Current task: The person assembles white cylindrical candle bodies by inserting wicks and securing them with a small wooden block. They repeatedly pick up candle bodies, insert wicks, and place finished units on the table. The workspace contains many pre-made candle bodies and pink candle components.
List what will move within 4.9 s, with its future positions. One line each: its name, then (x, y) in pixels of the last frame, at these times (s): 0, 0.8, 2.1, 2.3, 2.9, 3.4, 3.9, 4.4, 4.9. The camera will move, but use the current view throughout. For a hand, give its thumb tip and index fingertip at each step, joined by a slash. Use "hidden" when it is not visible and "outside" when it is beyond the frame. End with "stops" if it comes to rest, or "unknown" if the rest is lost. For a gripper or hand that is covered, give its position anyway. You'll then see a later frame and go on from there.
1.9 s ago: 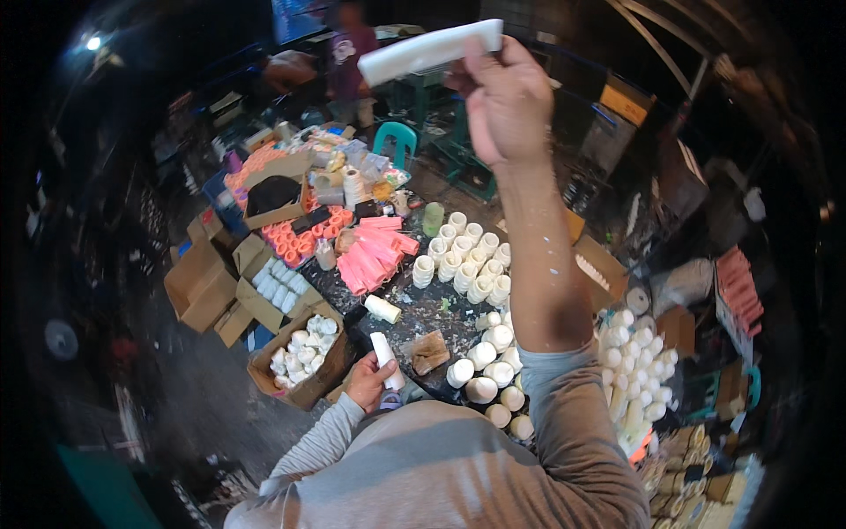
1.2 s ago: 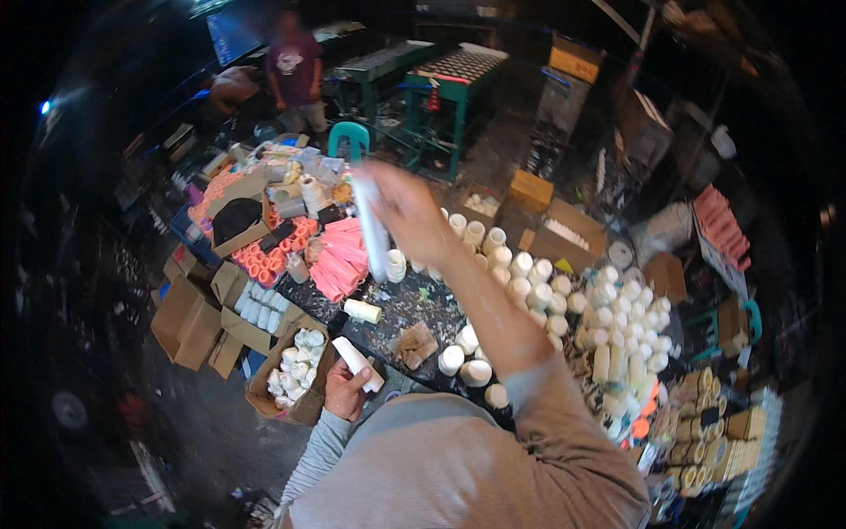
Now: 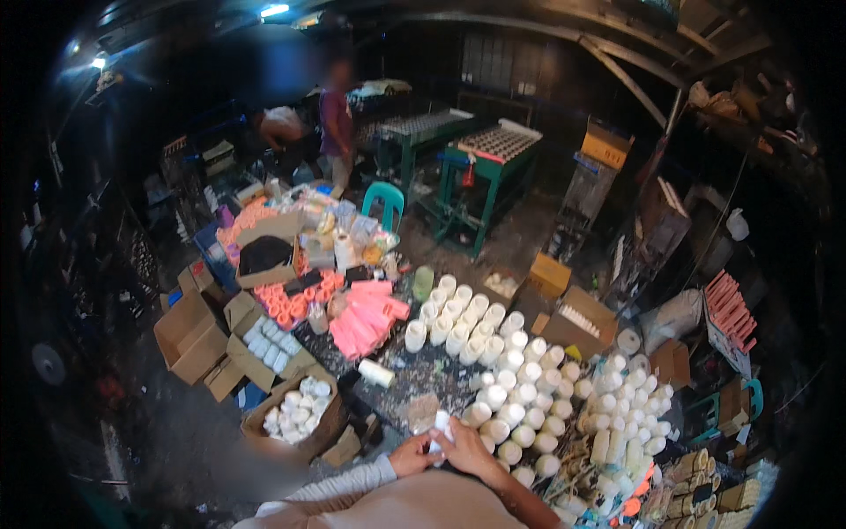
white wax strip: (443, 426) (480, 424) (452, 447) (473, 441) (458, 112) (451, 107) (476, 132) (465, 437) (612, 527)
white wax strip: (436, 438) (434, 423) (432, 428) (414, 416) (406, 436) (390, 430) (404, 430) (458, 444) hidden
left hand: (446, 453)/(448, 439) (438, 438)/(439, 429) (444, 441)/(444, 431) (420, 425)/(425, 421) (417, 444)/(416, 439) (409, 440)/(402, 434) (417, 432)/(412, 421) (456, 462)/(466, 434) (500, 485)/(502, 468)
right hand: (432, 427)/(441, 417) (470, 413)/(469, 411) (435, 462)/(445, 446) (449, 433)/(454, 428) (484, 85)/(482, 78) (470, 72)/(470, 73) (489, 93)/(481, 97) (450, 440)/(454, 435) (601, 523)/(606, 524)

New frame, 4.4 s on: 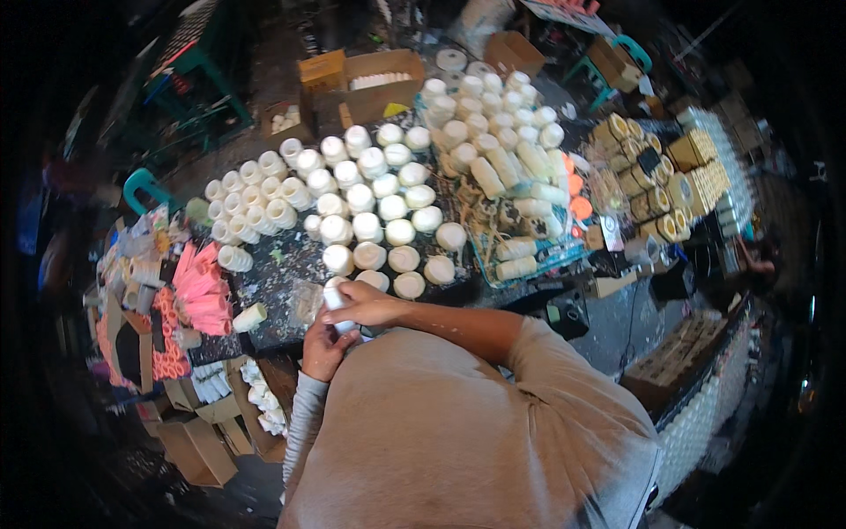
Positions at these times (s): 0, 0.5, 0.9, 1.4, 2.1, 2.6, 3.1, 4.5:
white wax strip: (338, 302) (580, 238) (566, 216) hidden hidden hidden hidden hidden
wide scraper with wooden handle: (307, 303) (307, 303) (307, 303) (307, 303) (305, 304) (282, 242) (302, 247) (262, 311)
cream cylindrical candle: (250, 317) (250, 317) (250, 317) (250, 317) (250, 317) (261, 316) (267, 334) (260, 362)
left hand: (355, 333)/(337, 298) (422, 302)/(410, 281) (376, 323)/(358, 311) (330, 337)/(312, 334) (278, 338)/(266, 330) (267, 326)/(260, 307) (277, 331)/(273, 340) (273, 363)/(268, 366)
right hand: (327, 323)/(332, 308) (566, 241)/(571, 237) (561, 220)/(572, 213) (405, 246)/(405, 230) (323, 319)/(304, 311) (287, 241)/(288, 237) (298, 248)/(304, 233) (273, 312)/(272, 306)

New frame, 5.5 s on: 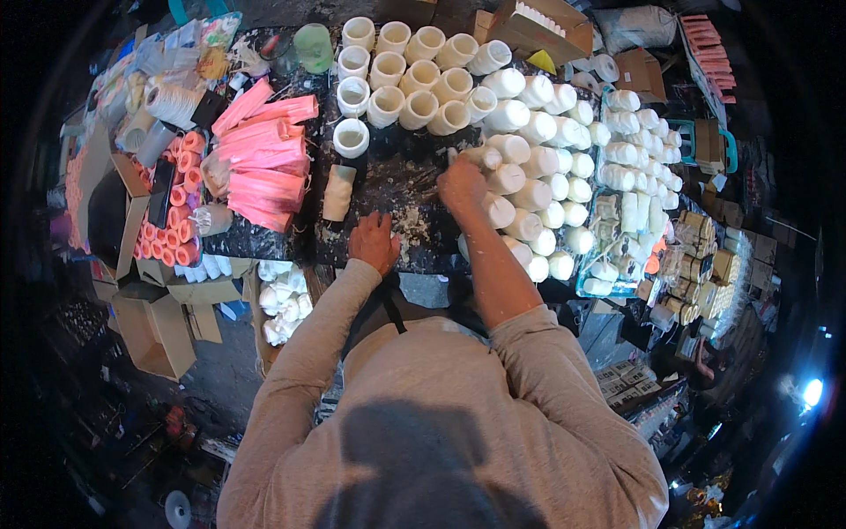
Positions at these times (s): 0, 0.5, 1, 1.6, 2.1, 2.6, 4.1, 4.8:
wide scraper with wooden handle: (452, 164) (444, 187) (416, 199) (423, 171) (426, 149) (388, 260) (390, 272) (335, 234)
left hand: (393, 239)/(385, 217) (381, 252)/(374, 226) (384, 242)/(369, 212) (382, 264)/(362, 237) (398, 274)/(381, 250) (373, 261)/(390, 254) (382, 260)/(398, 255) (375, 257)/(388, 254)
right hand: (446, 178)/(455, 171) (436, 184)/(454, 174) (409, 194)/(422, 176) (414, 160)/(444, 158) (422, 164)/(422, 149) (396, 271)/(382, 258) (405, 275)/(396, 256) (357, 247)/(347, 234)

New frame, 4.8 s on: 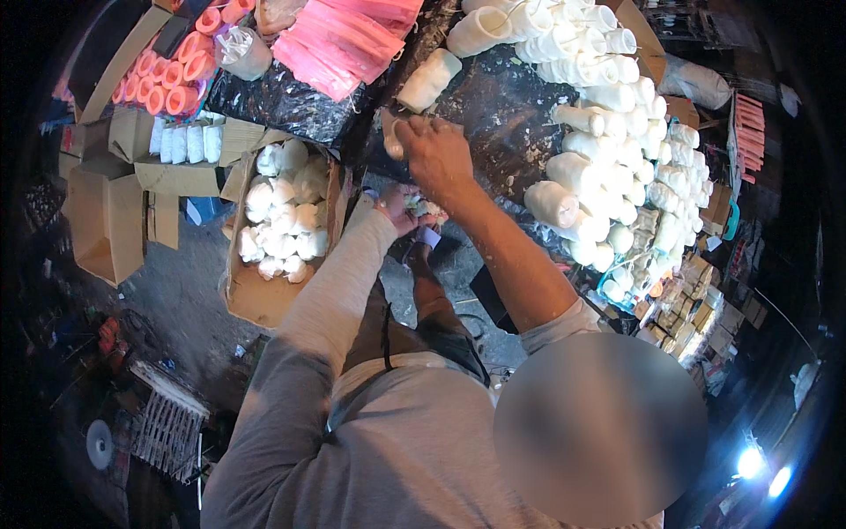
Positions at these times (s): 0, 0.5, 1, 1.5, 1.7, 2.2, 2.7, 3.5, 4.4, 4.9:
wide scraper with wooden handle: (393, 132) (485, 142) (432, 123) (412, 124) (392, 139) (430, 168) (450, 284) (457, 304) (473, 275) (501, 130)
slim cream candle mold: (579, 119) (579, 119) (579, 119) (579, 119) (579, 119) (579, 119) (579, 119) (579, 119) (562, 119) (550, 196)
left hand: (410, 183)/(426, 185) (400, 177)/(424, 186) (375, 169)/(399, 181) (373, 166)/(393, 172) (380, 167)/(394, 170) (392, 181)/(408, 182) (418, 212)/(413, 202) (529, 221)/(539, 174) (541, 135)/(552, 106) (499, 198)/(539, 161)
right hand: (415, 157)/(407, 138) (479, 133)/(493, 133) (422, 127)/(460, 108) (428, 136)/(420, 117) (416, 161)/(402, 145) (446, 188)/(442, 170) (458, 298)/(455, 279) (459, 316)/(458, 295) (470, 278)/(478, 265) (547, 204)/(540, 176)

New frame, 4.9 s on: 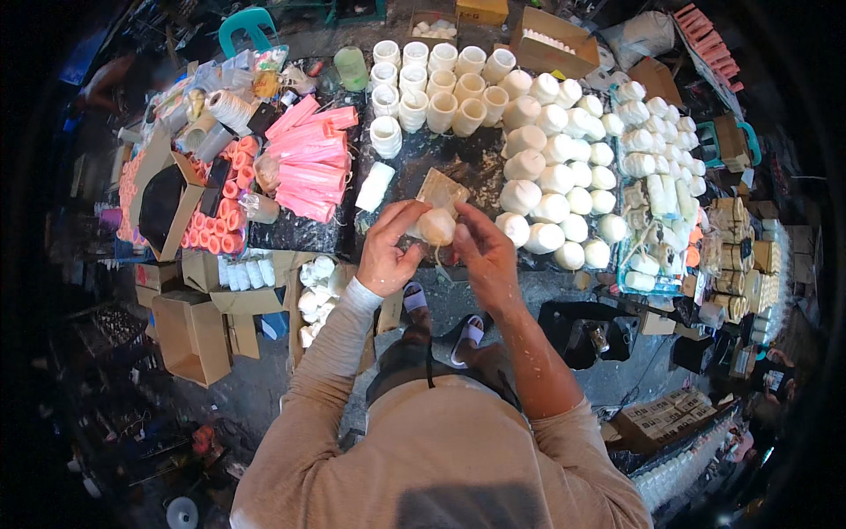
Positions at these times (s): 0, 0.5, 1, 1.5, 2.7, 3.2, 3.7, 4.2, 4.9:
slim cream candle mold: (434, 226) (460, 228) (442, 235) (433, 234) (422, 227) (440, 238) (436, 242) (443, 237) (461, 239)
left hand: (418, 244)/(427, 207) (441, 240)/(438, 224) (427, 232)/(428, 231) (413, 224)/(415, 229) (411, 230)/(412, 224) (429, 245)/(430, 239) (420, 234)/(417, 242) (431, 237)/(432, 231) (449, 218)/(430, 189)
right hand: (453, 232)/(454, 215) (464, 219)/(457, 221) (449, 221)/(446, 228) (449, 225)/(446, 233) (424, 227)/(424, 222) (451, 224)/(447, 229) (458, 231)/(449, 239) (461, 226)/(451, 227) (465, 213)/(451, 187)

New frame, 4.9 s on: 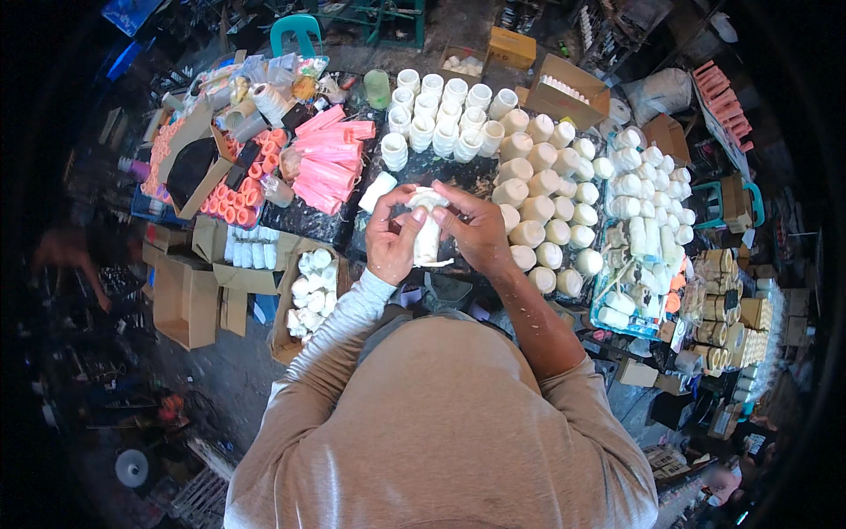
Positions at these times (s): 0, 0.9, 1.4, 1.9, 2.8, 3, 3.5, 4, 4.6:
slim cream candle mold: (427, 226) (434, 229) (440, 223) (464, 247) (470, 257) (473, 261) (455, 240) (455, 236) (449, 220)
left hand: (423, 213)/(412, 189) (418, 200)/(420, 192) (410, 189)/(411, 188) (459, 285)/(450, 233) (465, 303)/(460, 220) (468, 307)/(459, 223) (462, 244)/(458, 223) (447, 232)/(446, 212) (421, 206)/(433, 204)
right hand: (438, 212)/(431, 191) (442, 228)/(460, 210) (460, 205)/(476, 202) (470, 219)/(478, 222) (480, 306)/(477, 219) (476, 308)/(480, 223) (463, 270)/(463, 225) (470, 230)/(460, 222) (472, 212)/(467, 213)

